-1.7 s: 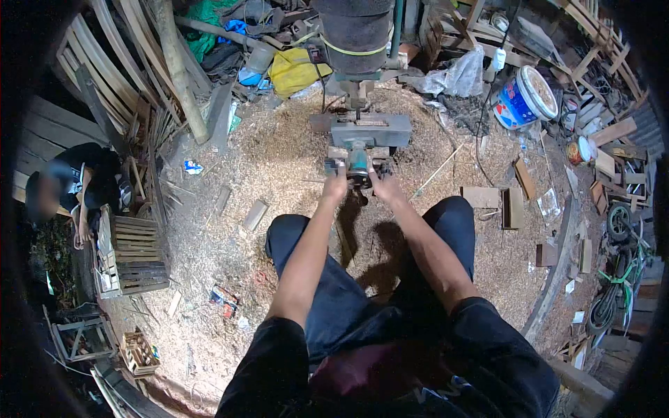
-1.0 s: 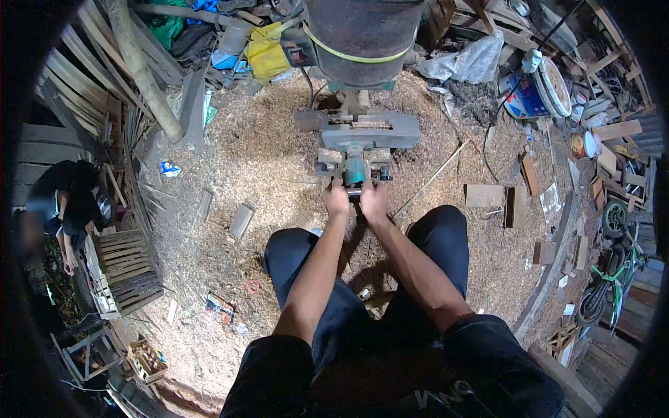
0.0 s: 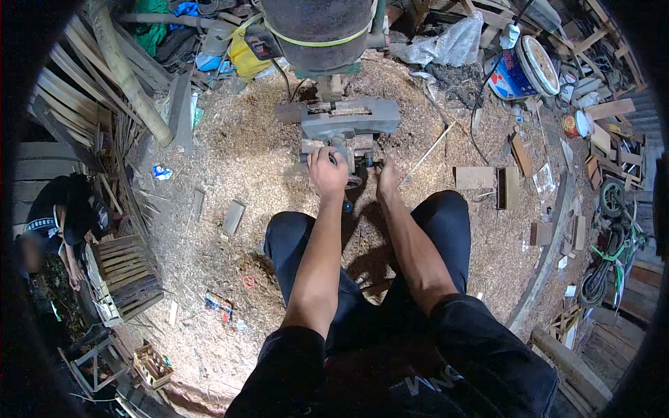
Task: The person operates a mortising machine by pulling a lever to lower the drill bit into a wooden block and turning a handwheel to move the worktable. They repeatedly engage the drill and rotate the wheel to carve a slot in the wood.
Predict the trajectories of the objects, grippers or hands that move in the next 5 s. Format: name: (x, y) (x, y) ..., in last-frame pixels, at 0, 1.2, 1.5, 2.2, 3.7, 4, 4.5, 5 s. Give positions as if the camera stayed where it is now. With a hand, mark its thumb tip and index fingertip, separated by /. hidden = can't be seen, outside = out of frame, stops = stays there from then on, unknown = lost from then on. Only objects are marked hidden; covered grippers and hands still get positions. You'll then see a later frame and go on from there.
left hand: (336, 154)/(334, 150) (345, 156)/(341, 154) (345, 158)/(340, 155) (342, 157)/(339, 157) (341, 158)/(339, 157) (340, 157)/(339, 158) (340, 156)/(339, 157) (328, 168)/(325, 178)
right hand: (394, 155)/(382, 162) (378, 162)/(372, 169) (371, 160)/(366, 164) (379, 165)/(372, 170) (374, 157)/(365, 160) (377, 156)/(358, 160) (378, 159)/(368, 167) (375, 166)/(375, 173)

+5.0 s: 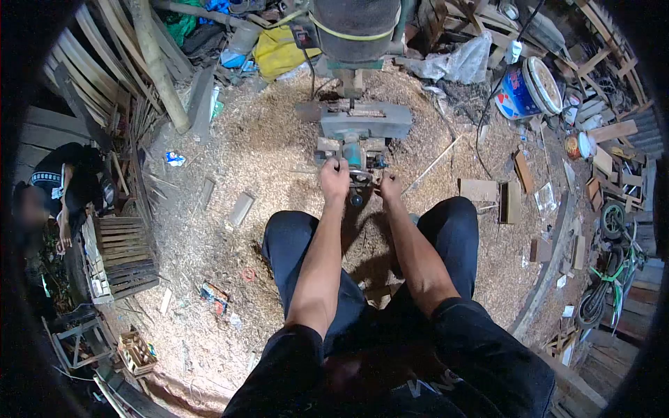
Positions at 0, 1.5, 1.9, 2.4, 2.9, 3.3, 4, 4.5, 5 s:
metal handwheel with black knob: (359, 176) (344, 179) (349, 177) (344, 174) (349, 176) (353, 177) stops
grey sliding worktable with wooden block: (365, 120) (365, 121) (364, 120) (365, 121) (366, 120) (365, 120) (366, 122) (356, 120) (339, 120)
left hand: (343, 160)/(339, 170) (326, 161)/(327, 168) (333, 170)/(342, 171) (325, 166)/(337, 171) (320, 158)/(334, 168) (328, 161)/(340, 169) (333, 159)/(336, 164) (341, 155)/(337, 159) (342, 157)/(341, 160)
right hand: (385, 169)/(383, 176) (348, 161)/(366, 166) (367, 163)/(363, 166) (359, 159)/(365, 162) (372, 158)/(372, 162) (374, 180)/(375, 182) (401, 129)/(407, 137) (390, 117)/(395, 118) (368, 117)/(375, 116)

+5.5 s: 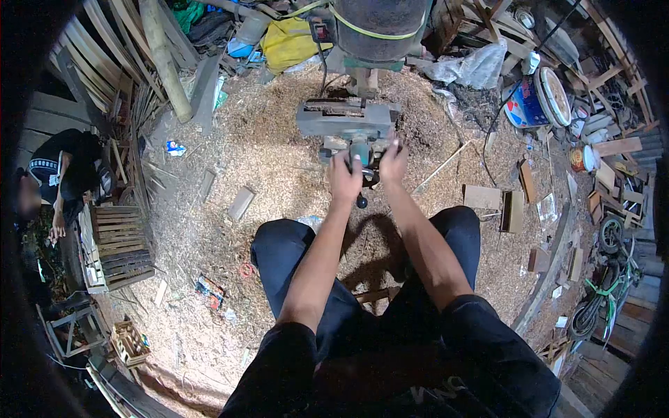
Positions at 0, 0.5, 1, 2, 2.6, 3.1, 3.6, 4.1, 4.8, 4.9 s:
left hand: (353, 158)/(347, 152) (332, 163)/(329, 162) (342, 171)/(342, 167) (373, 156)/(348, 142) (345, 150)/(339, 154) (362, 150)/(355, 146) (350, 153)/(344, 146) (345, 157)/(343, 150) (344, 146)/(340, 142) (335, 118)/(325, 109)
right hand: (392, 140)/(394, 142) (385, 158)/(379, 159) (390, 159)/(383, 168) (374, 166)/(361, 171) (371, 165)/(360, 169) (376, 160)/(365, 167) (377, 160)/(366, 167) (374, 161)/(367, 167) (375, 150)/(383, 152) (385, 131)/(393, 132)

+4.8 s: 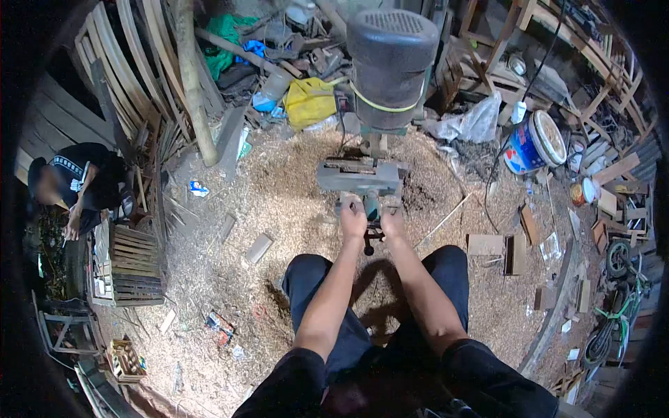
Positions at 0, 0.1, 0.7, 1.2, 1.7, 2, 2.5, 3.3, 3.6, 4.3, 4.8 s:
long green lever with black grip: (433, 57) (433, 57) (434, 41) (440, 57) (443, 70) (446, 84) (451, 82) (450, 129) (446, 137) (424, 96) (424, 96)
dark cylindrical motor and drill head: (390, 68) (390, 68) (390, 68) (390, 68) (403, 80) (407, 85) (409, 78) (405, 79) (404, 73) (390, 103) (390, 103)
left hand: (358, 200)/(355, 197) (352, 175)/(344, 168) (332, 100)/(330, 86) (425, 62)/(393, 20) (423, 65)/(393, 32) (420, 66)/(391, 32) (421, 73)/(392, 36) (420, 80)/(399, 46) (420, 78)/(398, 44) (395, 112)/(358, 75) (376, 244)/(352, 214)
right hand: (385, 204)/(392, 206) (393, 187)/(400, 187) outside/(446, 10) outside outside/(457, 3) outside/(457, 15) (462, 2)/(460, 26) (475, 117)/(470, 143) (469, 147)/(468, 168) (435, 128)/(436, 123) (384, 240)/(388, 232)

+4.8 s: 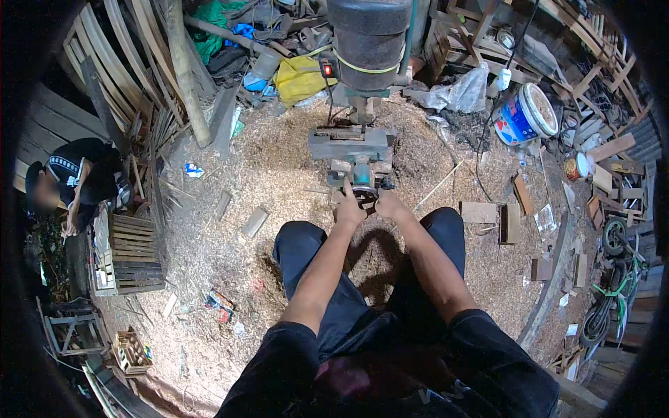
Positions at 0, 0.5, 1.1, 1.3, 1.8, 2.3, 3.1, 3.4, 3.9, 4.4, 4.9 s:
long green lever with black grip: (410, 37) (410, 37) (410, 37) (410, 37) (410, 37) (410, 37) (410, 37) (410, 37) (410, 37) (410, 37) (413, 20)
left hand: (367, 208)/(343, 179) (358, 198)/(350, 188) (373, 193)/(355, 180) (372, 191)/(355, 182) (373, 191)/(356, 184) (373, 191)/(356, 183) (373, 191)/(355, 187) (372, 191)/(355, 187) (371, 192)/(354, 185) (360, 181)/(351, 176) (402, 9)/outside
right hand: (376, 204)/(379, 197) (376, 205)/(379, 195) (391, 185)/(388, 191) (393, 186)/(384, 189) (384, 181)/(385, 186) (386, 182)/(388, 187) (391, 183)/(385, 192) (387, 182)/(388, 188) (393, 187)/(386, 198) (404, 146)/(402, 150) outside

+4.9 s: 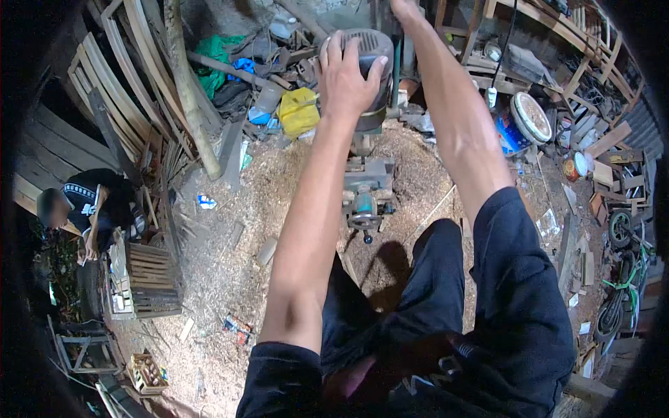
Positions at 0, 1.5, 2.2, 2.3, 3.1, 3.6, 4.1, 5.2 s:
long green lever with black grip: (397, 57) (407, 71) (407, 71) (407, 71) (407, 71) (407, 71) (407, 71) (410, 81)
left hand: (383, 59)/(357, 37) (341, 211)/(322, 189) (366, 244)/(355, 230) (366, 240)/(354, 226) (355, 232)/(349, 209) (351, 210)/(342, 193) (372, 64)/(347, 46) (383, 111)/(351, 69)
right hand: outside/(384, 2) (441, 160)/(441, 141) (401, 234)/(406, 227) (398, 230)/(403, 223) (372, 240)/(378, 232) (385, 206)/(390, 205) (394, 17)/(427, 22) (401, 11)/(404, 35)

